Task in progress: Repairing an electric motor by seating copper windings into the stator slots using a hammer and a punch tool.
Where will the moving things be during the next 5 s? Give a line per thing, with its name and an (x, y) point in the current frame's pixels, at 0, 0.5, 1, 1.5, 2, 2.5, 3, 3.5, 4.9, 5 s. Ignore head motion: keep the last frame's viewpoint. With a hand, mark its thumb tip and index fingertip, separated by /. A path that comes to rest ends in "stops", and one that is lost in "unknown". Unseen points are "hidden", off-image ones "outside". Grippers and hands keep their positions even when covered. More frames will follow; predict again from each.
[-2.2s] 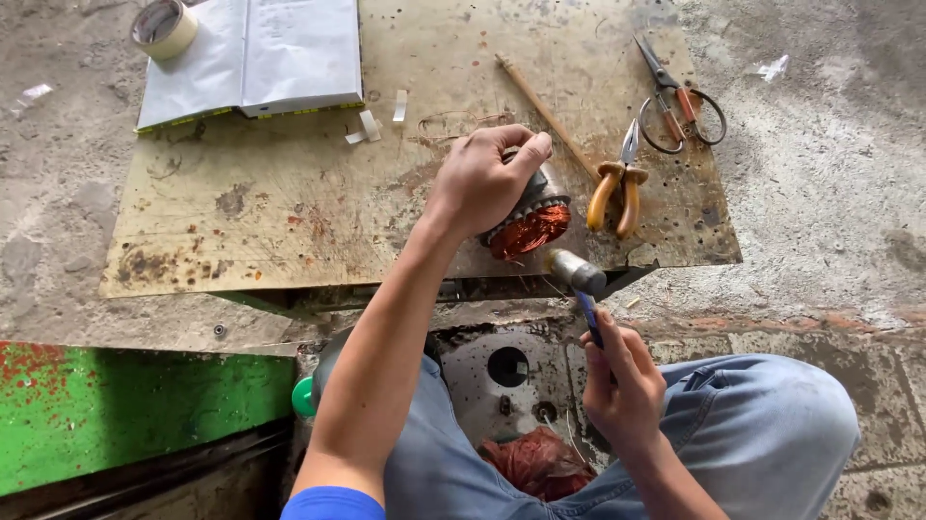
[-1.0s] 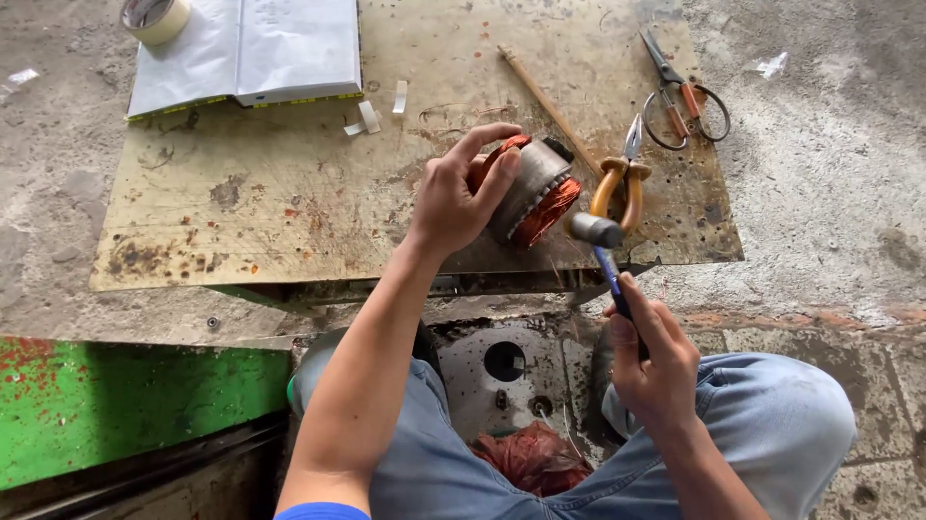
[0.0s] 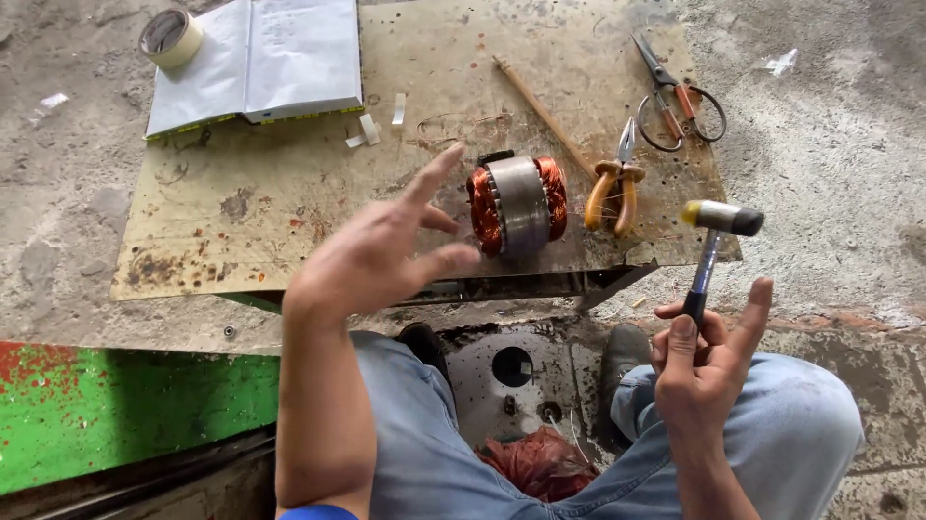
motor stator with copper windings: (518, 204) (501, 184) (489, 192) (512, 217) (514, 205) (510, 210) (501, 214) (498, 217) (528, 209) (523, 209)
mallet with yellow and black head: (705, 270) (743, 269) (678, 273) (619, 278) (611, 259) (632, 245) (632, 248) (572, 259) (618, 253) (602, 263)
left hand: (478, 256)/(460, 150) (516, 155)/(488, 117) (509, 159)/(511, 141) (522, 192)/(529, 169) (527, 250)/(523, 225) (525, 254)/(518, 231) (526, 257)/(490, 171) (529, 261)/(489, 167) (549, 251)/(520, 207) (549, 250)/(519, 205)
right hand: (681, 320)/(765, 279) (712, 314)/(777, 278) (661, 322)/(718, 272) (625, 334)/(635, 282) (624, 318)/(632, 260) (637, 311)/(635, 251) (647, 312)/(642, 255) (625, 319)/(603, 262) (637, 310)/(631, 258) (633, 308)/(626, 260)

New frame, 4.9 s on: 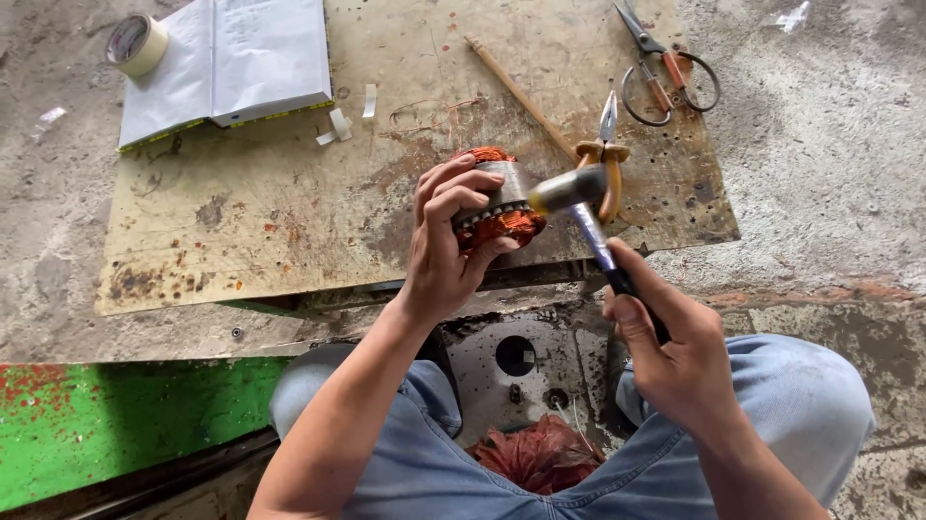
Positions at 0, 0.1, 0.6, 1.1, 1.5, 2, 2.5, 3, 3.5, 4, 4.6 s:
mallet with yellow and black head: (598, 243) (581, 254) (625, 233) (620, 238) (633, 238) (631, 240) (591, 159) (562, 136) (545, 173) (526, 179) (626, 202)
left hand: (519, 246)/(485, 199) (521, 244)/(484, 198) (483, 218)/(443, 149) (492, 205)/(541, 181) (520, 238)/(523, 200) (532, 236)/(501, 145) (473, 211)/(484, 114) (496, 225)/(444, 133) (484, 207)/(487, 148) (483, 203)/(477, 153) (509, 237)/(514, 204)
right hand: (620, 303)/(611, 248) (616, 301)/(607, 250) (644, 286)/(644, 235) (629, 292)/(639, 238) (641, 293)/(649, 240) (635, 294)/(649, 239) (596, 225)/(599, 172) (568, 195)/(559, 172) (532, 221)/(566, 158) (520, 214)/(542, 166) (625, 260)/(629, 201)

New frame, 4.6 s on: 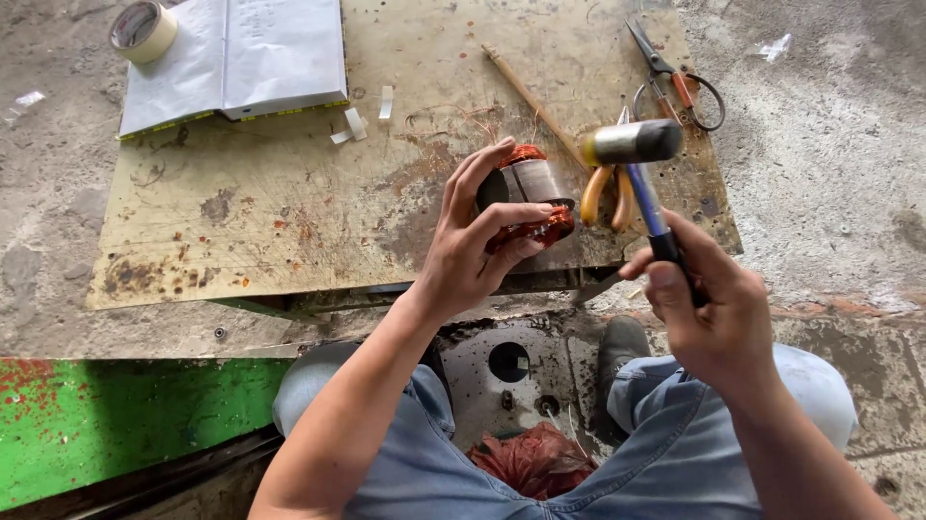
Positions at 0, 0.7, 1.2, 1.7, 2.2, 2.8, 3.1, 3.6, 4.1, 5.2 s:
mallet with yellow and black head: (651, 211) (618, 240) (638, 238) (622, 246) (625, 244) (653, 253) (660, 248) (658, 247) (567, 221) (602, 185)
left hand: (537, 241)/(544, 209) (544, 231)/(547, 220) (535, 240)/(542, 206) (539, 236)/(549, 214) (543, 245)/(517, 165) (551, 243)/(526, 159) (526, 233)/(454, 124) (527, 233)/(534, 164) (535, 229)/(546, 202) (541, 231)/(560, 207)
right hand: (648, 267)/(653, 210) (670, 303)/(663, 237) (662, 299)/(665, 238) (649, 292)/(638, 242) (651, 314)/(637, 256) (653, 308)/(648, 255) (675, 296)/(673, 247) (645, 294)/(657, 245) (576, 223)/(584, 193) (582, 229)/(606, 194)

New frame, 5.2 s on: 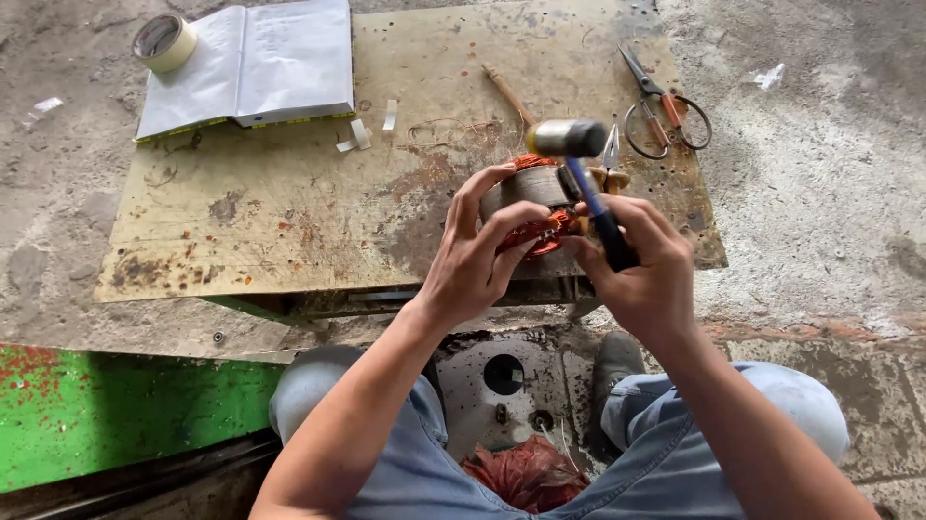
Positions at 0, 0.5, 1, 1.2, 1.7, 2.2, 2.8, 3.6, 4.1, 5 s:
motor stator with copper windings: (532, 205) (528, 204) (522, 203) (516, 205) (518, 208) (522, 204) (523, 210) (525, 205) (533, 202) (550, 196)
mallet with yellow and black head: (589, 196) (547, 219) (564, 229) (636, 240) (616, 257) (589, 256) (631, 252) (626, 253) hidden hidden
left hand: (531, 238)/(548, 216) (527, 246)/(523, 225) (522, 239)/(531, 221) (523, 241)/(527, 229) (524, 246)/(525, 237) (529, 249)/(509, 190) (530, 249)/(514, 193) (535, 248)/(516, 190) (522, 241)/(488, 156) (539, 238)/(499, 142)
right hand: (570, 238)/(592, 205) (545, 227)/(554, 194) (564, 254)/(572, 207) (643, 292)/(659, 227) (636, 310)/(639, 244) (627, 318)/(620, 258) (644, 306)/(654, 241) (642, 301)/(650, 241) (728, 204)/(748, 158) (811, 273)/(827, 272)

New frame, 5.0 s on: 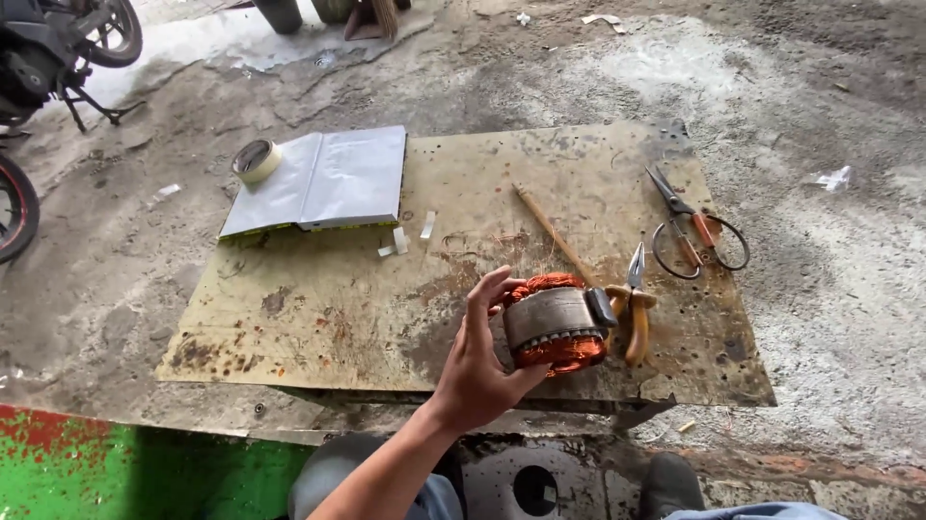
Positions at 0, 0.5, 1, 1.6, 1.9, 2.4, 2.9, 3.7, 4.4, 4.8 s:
motor stator with copper windings: (557, 324) (544, 319) (547, 319) (558, 314) (550, 320) (543, 322) (513, 332) stops
mallet with yellow and black head: hidden hidden (730, 350) (569, 351) (600, 341) (648, 271) (687, 259) (585, 394) (600, 399) (566, 395)
orange-handled needle-nose pliers: (631, 298) (631, 298) (631, 298) (631, 298) (631, 298) (626, 287) (653, 265) stops
wooden punch stick: (561, 246) (561, 246) (561, 246) (561, 246) (561, 246) (554, 268) (563, 270) stops
left hand: (546, 363)/(508, 270) (538, 359)/(488, 256) (539, 364)/(501, 286) (545, 355)/(545, 334) (532, 352)/(541, 333) (513, 350)/(531, 334) (493, 365)/(500, 348) (496, 362)/(497, 358) (507, 374)/(495, 349) (485, 363)/(469, 320)

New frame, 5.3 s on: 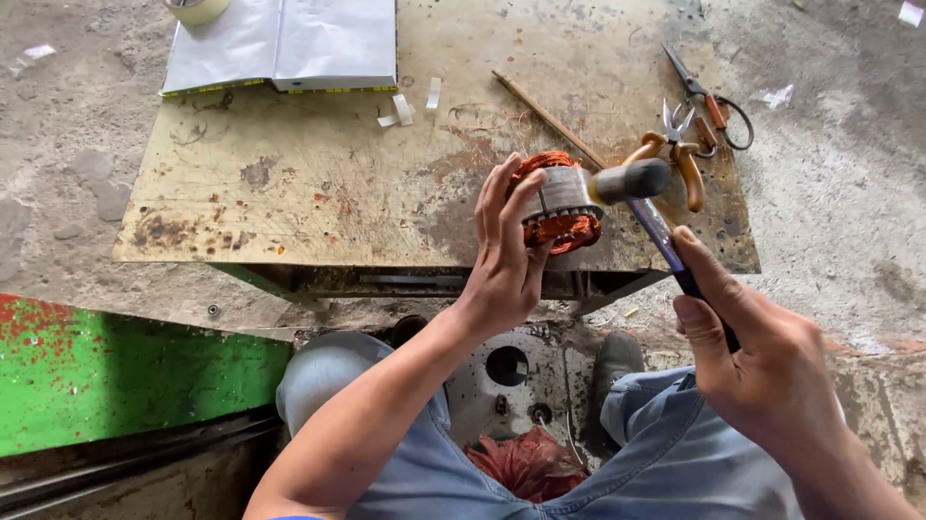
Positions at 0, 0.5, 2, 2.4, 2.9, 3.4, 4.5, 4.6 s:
mallet with yellow and black head: (666, 246) (693, 242) (697, 179) (703, 158) (593, 321) (572, 286) (574, 284) (585, 278)
left hand: (547, 233)/(539, 184) (584, 255)/(576, 212) outside/(758, 504) (587, 172)/(606, 172) (554, 193)/(565, 175) (562, 186)/(572, 171) (627, 188)/(596, 199) (631, 188)/(595, 201)
right hand: (681, 314)/(689, 243) (689, 305)/(710, 239) (634, 231)/(636, 214) (694, 199)/(707, 178) (566, 363)/(588, 323) (580, 342)/(589, 299) (591, 338)/(596, 301) (594, 341)/(602, 302)

